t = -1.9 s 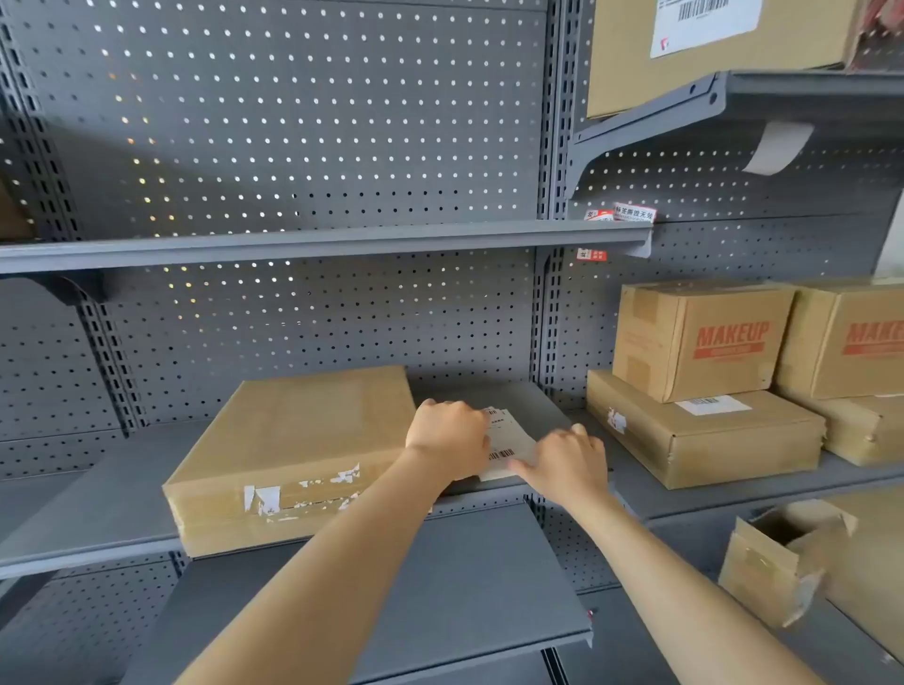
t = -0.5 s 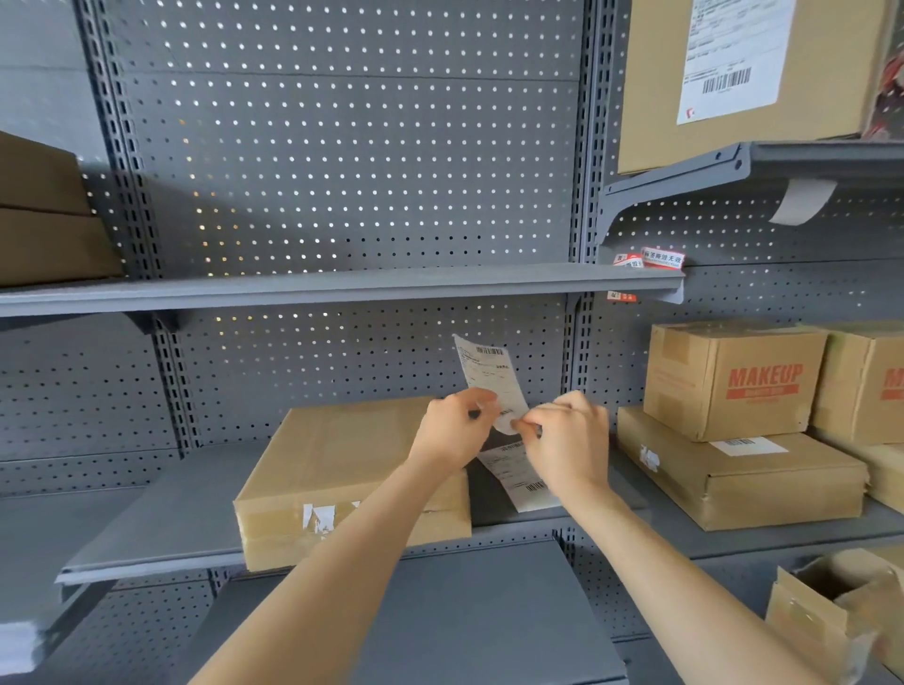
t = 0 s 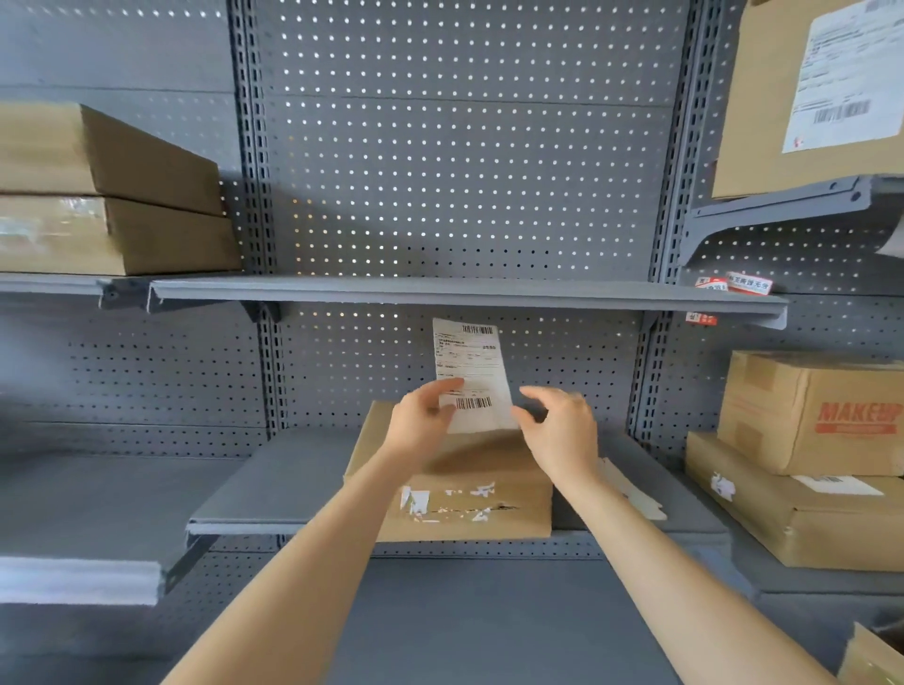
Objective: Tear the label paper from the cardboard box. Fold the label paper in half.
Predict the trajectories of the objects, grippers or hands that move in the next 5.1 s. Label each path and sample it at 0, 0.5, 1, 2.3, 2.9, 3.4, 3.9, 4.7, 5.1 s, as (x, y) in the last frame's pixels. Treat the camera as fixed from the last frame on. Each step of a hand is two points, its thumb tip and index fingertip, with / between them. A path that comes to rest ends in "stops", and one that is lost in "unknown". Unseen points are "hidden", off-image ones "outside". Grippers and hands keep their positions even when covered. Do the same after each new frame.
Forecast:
white printed shipping label: (473, 374) (432, 362) (436, 364) (434, 362) (433, 365) (443, 420) (449, 401) (460, 398) (459, 394)
left hand: (445, 408)/(462, 383) (400, 398)/(422, 366) (440, 405)/(425, 362) (432, 397)/(417, 362) (437, 397)/(419, 360) (462, 405)/(461, 405) (430, 387)/(434, 393) (468, 410)/(459, 411) (444, 393)/(438, 405)
right hand: (515, 406)/(521, 386) (476, 403)/(471, 396) (478, 406)/(470, 405) (472, 415)/(466, 413) (468, 413)/(465, 413) (465, 411)/(459, 410) (486, 400)/(478, 404) (469, 405)/(467, 413) (479, 398)/(479, 408)

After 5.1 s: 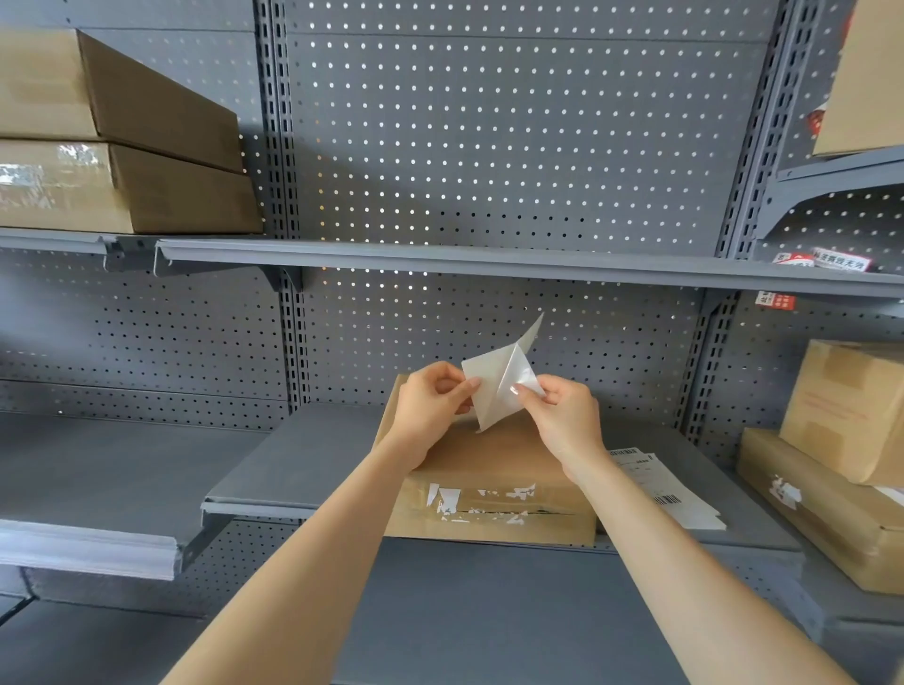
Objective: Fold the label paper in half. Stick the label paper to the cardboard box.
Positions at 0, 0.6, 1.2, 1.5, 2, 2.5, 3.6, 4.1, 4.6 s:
white printed shipping label: (493, 379) (475, 375) (434, 375) (443, 361) (528, 359) (602, 377) (464, 361) (480, 383) (507, 366)
translucent label backing sheet: (521, 379) (551, 379) (575, 377) (590, 373) (664, 414) (634, 476) (649, 445) stops
left hand: (477, 376)/(469, 389) (433, 369)/(429, 377) (374, 382)/(374, 391) (380, 370)/(381, 382) (465, 370)/(467, 381) (535, 380)/(535, 392) (420, 388)/(425, 402) (431, 412)/(448, 420) (475, 414)/(428, 368)
right hand: (516, 383)/(515, 394) (585, 381)/(582, 398) (636, 394)/(626, 395) (649, 391)/(638, 389) (697, 409)/(691, 404) (650, 446)/(655, 461) (476, 349)/(477, 383) (481, 389)/(486, 388) (528, 372)/(527, 367)

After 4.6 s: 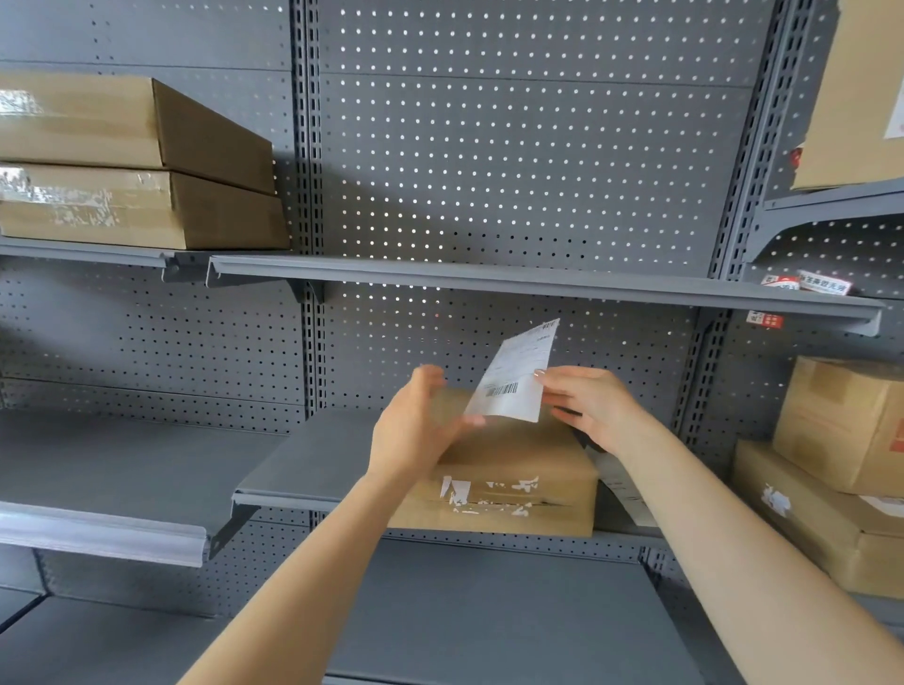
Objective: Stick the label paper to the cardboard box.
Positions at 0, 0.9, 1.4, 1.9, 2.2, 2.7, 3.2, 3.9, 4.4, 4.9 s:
white printed shipping label: (514, 373) (502, 371) (495, 395) (494, 400) (492, 402) (492, 405) (491, 401) (492, 408) (489, 410) (489, 415)
left hand: (485, 415)/(443, 374) (477, 394)/(470, 388) (477, 431)/(471, 406) (475, 438)/(468, 414) (473, 441)/(466, 416) (476, 446)/(464, 391) (476, 425)/(464, 388) (473, 423)/(463, 387) (473, 414)/(465, 381) (473, 411)/(461, 388)
right hand: (533, 379)/(532, 375) (528, 409)/(529, 392) (513, 437)/(522, 413) (510, 447)/(519, 423) (509, 448)/(519, 423) (510, 447)/(522, 378) (509, 425)/(532, 359) (504, 421)/(512, 387) (503, 420)/(512, 383) (502, 413)/(509, 391)

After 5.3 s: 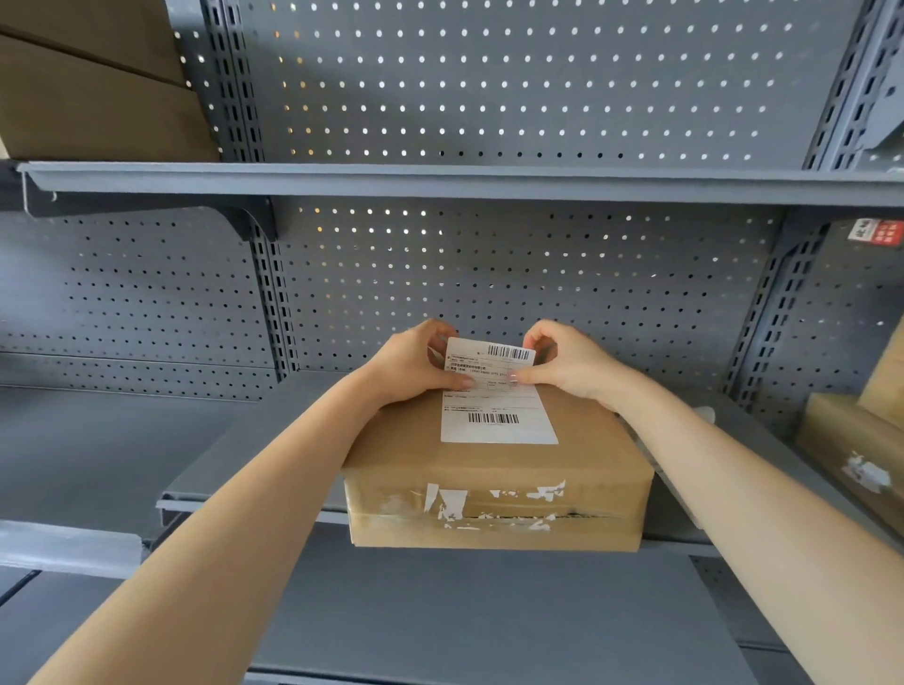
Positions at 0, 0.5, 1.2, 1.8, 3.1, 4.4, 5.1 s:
left hand: (472, 381)/(460, 339) (469, 367)/(461, 352) (450, 350)/(455, 355) (472, 380)/(474, 358) (471, 388)/(438, 362) (486, 386)/(423, 358) (447, 370)/(422, 358)
right hand: (508, 378)/(522, 357) (502, 372)/(515, 353) (518, 359)/(510, 356) (498, 375)/(493, 354) (513, 388)/(550, 365) (495, 380)/(550, 369) (526, 365)/(551, 381)

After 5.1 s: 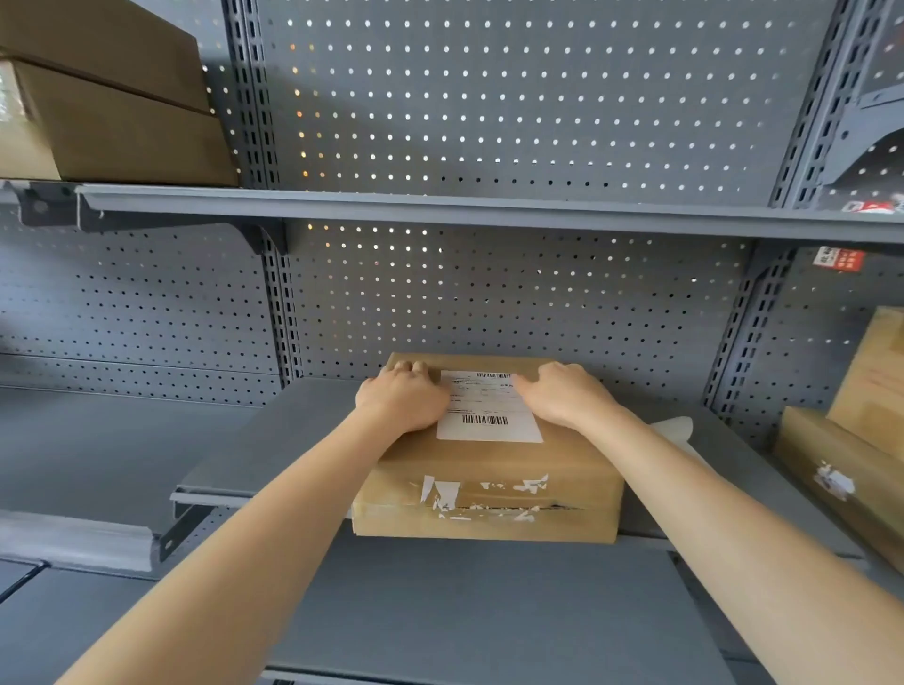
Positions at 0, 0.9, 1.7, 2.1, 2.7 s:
left hand: (444, 377)/(421, 366) (430, 372)/(421, 361) (451, 369)/(440, 356) (475, 357)/(438, 343) (413, 370)/(428, 352)
right hand: (517, 374)/(540, 390) (532, 378)/(539, 388) (517, 371)/(526, 382) (488, 357)/(518, 370) (562, 380)/(533, 368)

